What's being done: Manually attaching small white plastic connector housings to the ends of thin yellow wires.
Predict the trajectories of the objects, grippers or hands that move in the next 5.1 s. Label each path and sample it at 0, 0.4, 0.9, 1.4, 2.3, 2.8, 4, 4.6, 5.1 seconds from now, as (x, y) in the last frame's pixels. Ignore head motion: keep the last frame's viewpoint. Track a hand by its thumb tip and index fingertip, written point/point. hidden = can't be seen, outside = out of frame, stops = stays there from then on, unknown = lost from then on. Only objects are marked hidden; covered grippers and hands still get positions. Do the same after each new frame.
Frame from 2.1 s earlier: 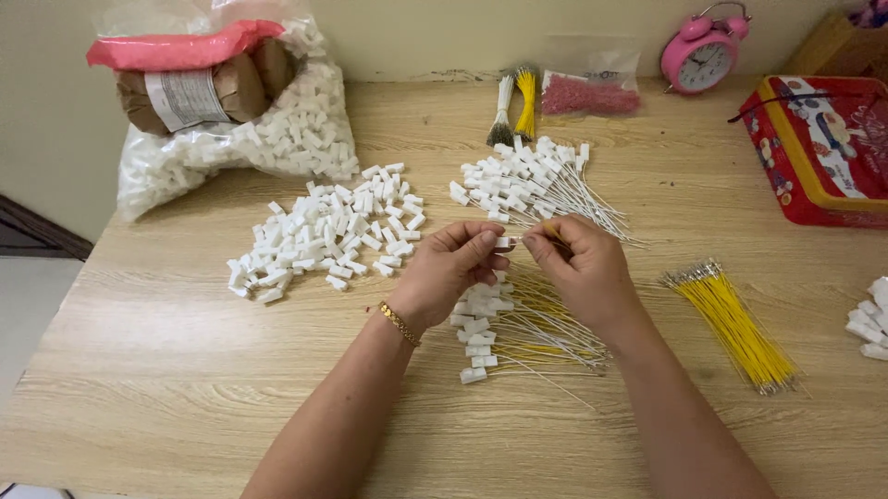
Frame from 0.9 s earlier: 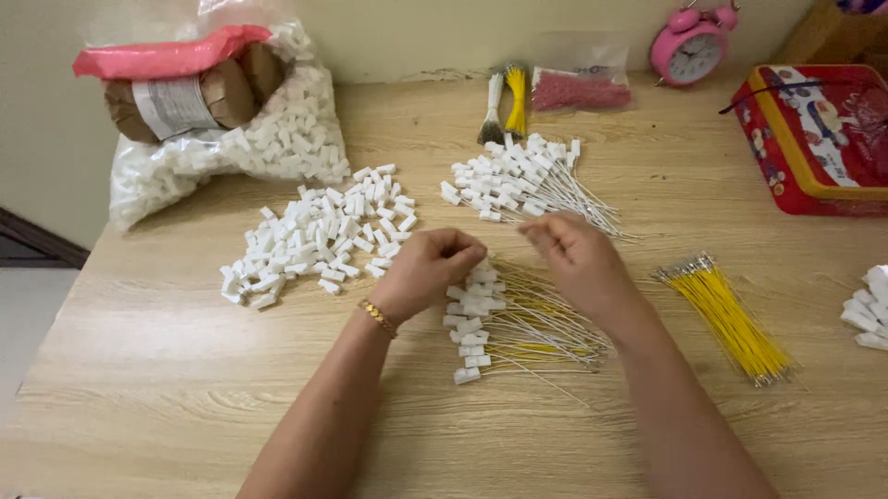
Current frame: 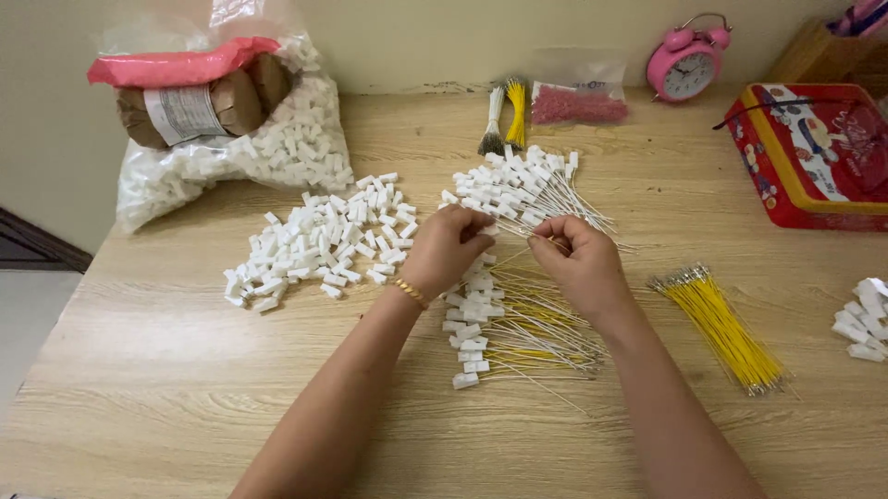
few yellow wires: (556, 243) (542, 255) (540, 250) (546, 252) (543, 256) (535, 258) (550, 249) (541, 259) (533, 256)
white connector with wire: (488, 230) (504, 252) (497, 250) (494, 252) (499, 256) (503, 257) hidden hidden hidden
white connector with wire: hidden hidden hidden hidden hidden hidden (472, 244) (487, 249) (495, 251)
left hand: (490, 243)/(491, 225) (498, 255)/(498, 246) (496, 248)/(496, 242) (481, 241)/(489, 234) (486, 252)/(487, 238) (492, 254)/(491, 241) (475, 251)/(477, 233) (481, 252)/(487, 235) (484, 251)/(489, 236)
right hand: (529, 244)/(533, 238) (518, 264)/(517, 254) (517, 259)/(517, 251) (525, 256)/(524, 249) (519, 260)/(517, 255) (518, 263)/(514, 262) (521, 246)/(518, 239) (519, 253)/(514, 253) (518, 257)/(516, 255)

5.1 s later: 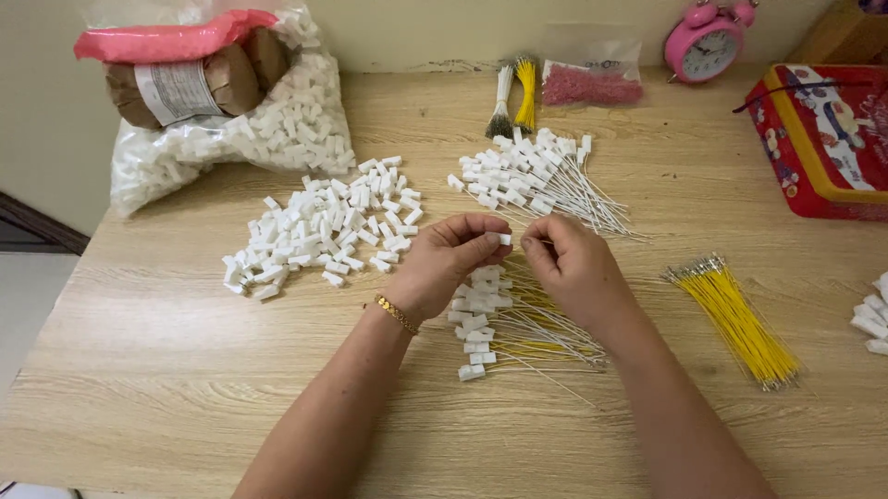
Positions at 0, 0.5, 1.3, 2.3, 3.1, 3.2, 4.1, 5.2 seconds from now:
bunch of connectors with yellow and white wires: (513, 319) (513, 319) (512, 315) (565, 295) outside outside outside outside
pile of connectors with white wires: (537, 176) (537, 176) (537, 176) (537, 176) (537, 176) (537, 176) (540, 169) (522, 254)
white connector with wire: (504, 240) (503, 231) (482, 257) hidden hidden hidden hidden hidden
left hand: (492, 239)/(498, 224) (494, 231)/(501, 213) (463, 276)/(466, 267) (461, 245)/(459, 226) (464, 248)/(459, 226) (457, 246)/(454, 219) (519, 194)/(492, 156) (471, 316)/(473, 304)
right hand: (528, 246)/(525, 244) (520, 247)/(516, 245) (492, 290)/(516, 241) (550, 258)/(542, 283) outside outside (525, 174)/(561, 150) (745, 292)/(754, 292)

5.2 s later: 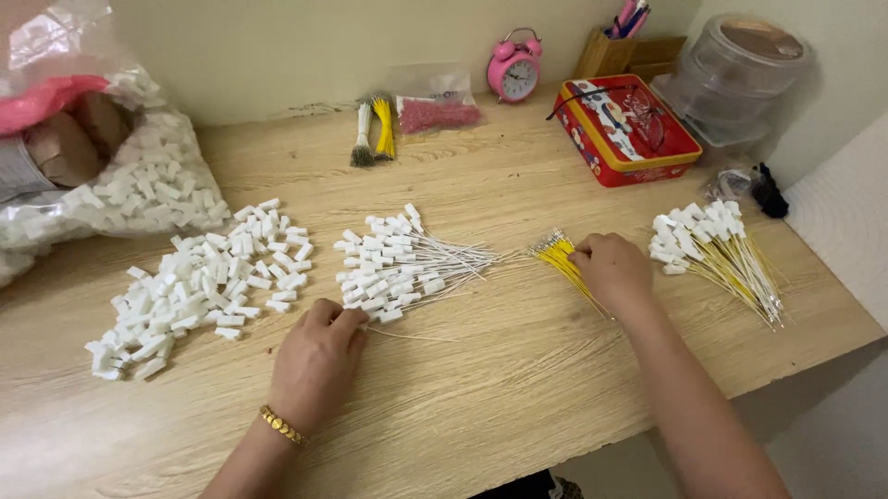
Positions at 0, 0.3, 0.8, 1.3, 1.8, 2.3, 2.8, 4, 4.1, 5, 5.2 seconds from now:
small bunch of yellow wires: (572, 256) (588, 232) (606, 215) (569, 217) (675, 216) (440, 281) (415, 286) (419, 294) (419, 293) (396, 330) (412, 338)
white connector with wire: (364, 326) (360, 324) (356, 323) (354, 323) (352, 314) (396, 311) (390, 311) (387, 309) (388, 308) (383, 341) (384, 360)
left hand: (363, 327)/(364, 316) (360, 327)/(360, 315) (359, 329)/(357, 317) (350, 332)/(349, 318) (355, 320)/(352, 306) (379, 305)/(383, 296) (375, 302)/(379, 306) (368, 297)/(378, 299) (365, 297)/(377, 299) (362, 333)/(371, 335) (370, 355)/(373, 354)
right hand: (575, 255)/(583, 255) (591, 236)/(598, 240) (598, 222)/(598, 225) (563, 223)/(574, 220) (659, 180)/(664, 198) (426, 308)/(421, 300) (399, 306)/(398, 303) (407, 309)/(415, 310) (401, 309)/(415, 309) (384, 351)/(398, 347) (403, 339)/(398, 353)

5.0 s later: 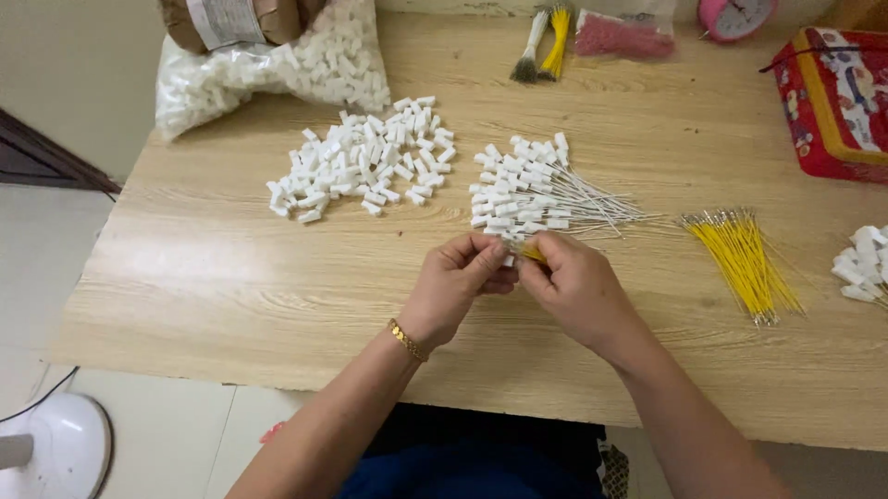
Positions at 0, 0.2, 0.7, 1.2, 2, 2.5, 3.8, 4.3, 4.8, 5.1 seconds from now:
small bunch of yellow wires: (533, 252) (545, 264) (626, 214) (601, 231) (595, 218) (572, 228) (571, 229) (574, 222) (576, 224) (581, 228)
white connector with wire: (508, 259) (502, 277) (505, 286) stops
white connector with wire: hidden (517, 239) (517, 239) (534, 237) (526, 216) (537, 228) (540, 228) (541, 228) (540, 233) (531, 227)
left hand: (498, 246)/(503, 250) (498, 268)/(499, 268) (503, 234)/(502, 212) (524, 233)/(530, 223) (522, 232)/(527, 216) (529, 224)/(533, 227) (532, 219)/(535, 223) (533, 224)/(536, 230) (535, 223)/(536, 234) (520, 208)/(526, 227)
right hand: (516, 269)/(528, 269) (537, 263)/(526, 274) (612, 223)/(616, 214) (576, 227)/(578, 222) (575, 224)/(575, 228) (555, 236)/(552, 238) (555, 239)/(553, 246) (555, 231)/(552, 237) stops

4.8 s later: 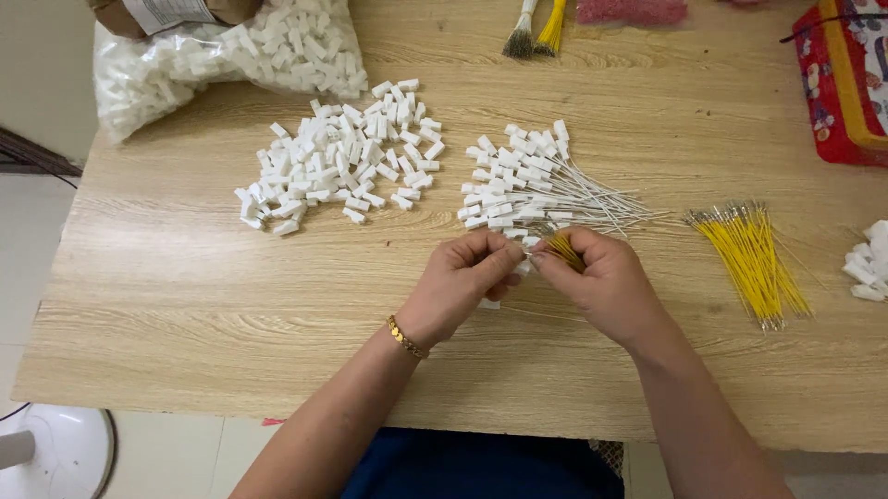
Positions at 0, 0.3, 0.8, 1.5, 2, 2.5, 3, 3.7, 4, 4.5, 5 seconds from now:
small bunch of yellow wires: (563, 249) (570, 255) (569, 254) (549, 257) (607, 223) (564, 241) (556, 258) (548, 260) (548, 252) (546, 254) (541, 255)
white connector with wire: (522, 266) (512, 257) (507, 254) (512, 265) (496, 282) (503, 291) stops
white connector with wire: hidden hidden hidden hidden (484, 254) (485, 256) (509, 261) stops
left hand: (516, 250)/(518, 262) (500, 231)/(508, 249) (491, 226)/(504, 247) (499, 242)/(503, 256) (500, 283)/(497, 276) (485, 266)/(486, 252) (498, 253)/(509, 249) stops
right hand: (537, 265)/(540, 263) (544, 264)/(541, 263) (544, 265)/(545, 263) (531, 275)/(531, 275) (596, 222)/(576, 225) (550, 246)/(548, 245) (543, 269)/(536, 264) (540, 276)/(533, 276) (541, 267)/(532, 265) (539, 268)/(532, 266) (541, 267)/(540, 264)

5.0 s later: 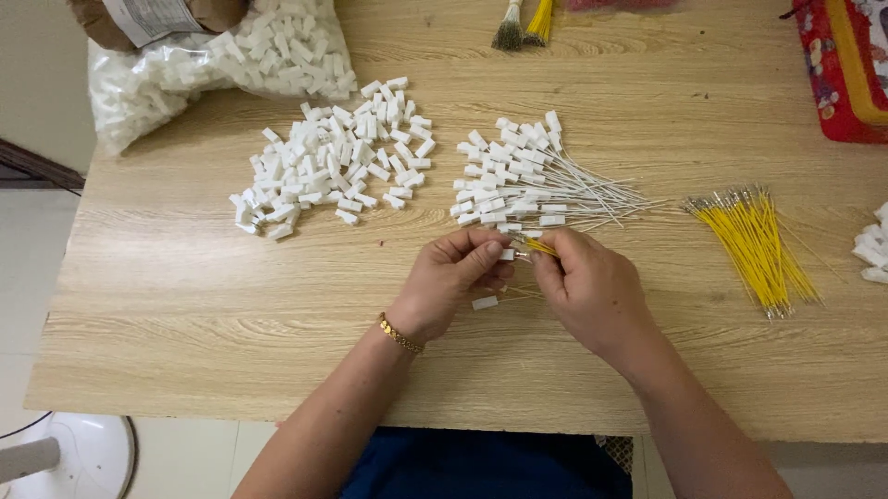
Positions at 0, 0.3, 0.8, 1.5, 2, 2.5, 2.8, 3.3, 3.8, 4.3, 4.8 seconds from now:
small bunch of yellow wires: (540, 247) (533, 249) (618, 204) (580, 241) (561, 245) (557, 247) (560, 241) (551, 243) (600, 220) (581, 226) (564, 233)
white connector with wire: (506, 255) (512, 258) (501, 280) (500, 269) stops
white connector with wire: hidden (529, 234) (529, 234) (517, 243) (509, 247) (514, 251) (513, 250) (519, 251) (489, 249) stops
white connector with wire: hidden hidden hidden hidden hidden hidden hidden hidden hidden (466, 204) (493, 222)
left hand: (494, 245)/(502, 244) (503, 249)/(508, 248) (506, 266)/(504, 263) (512, 246)/(518, 237) (496, 242)/(505, 236) (502, 245)/(512, 239) (499, 242)/(508, 237) (507, 239)/(514, 238) (495, 250)/(493, 236) (466, 205)/(455, 196) (485, 230)/(486, 219)
right hand: (539, 259)/(540, 256) (532, 259)/(534, 256) (606, 213)/(597, 207) (555, 252)/(552, 243) (541, 262)/(544, 257) (539, 260)/(541, 257) (545, 259)/(542, 256) (535, 256)/(534, 253) (583, 222)/(570, 241) (551, 236)/(552, 225) (541, 240)/(539, 242)

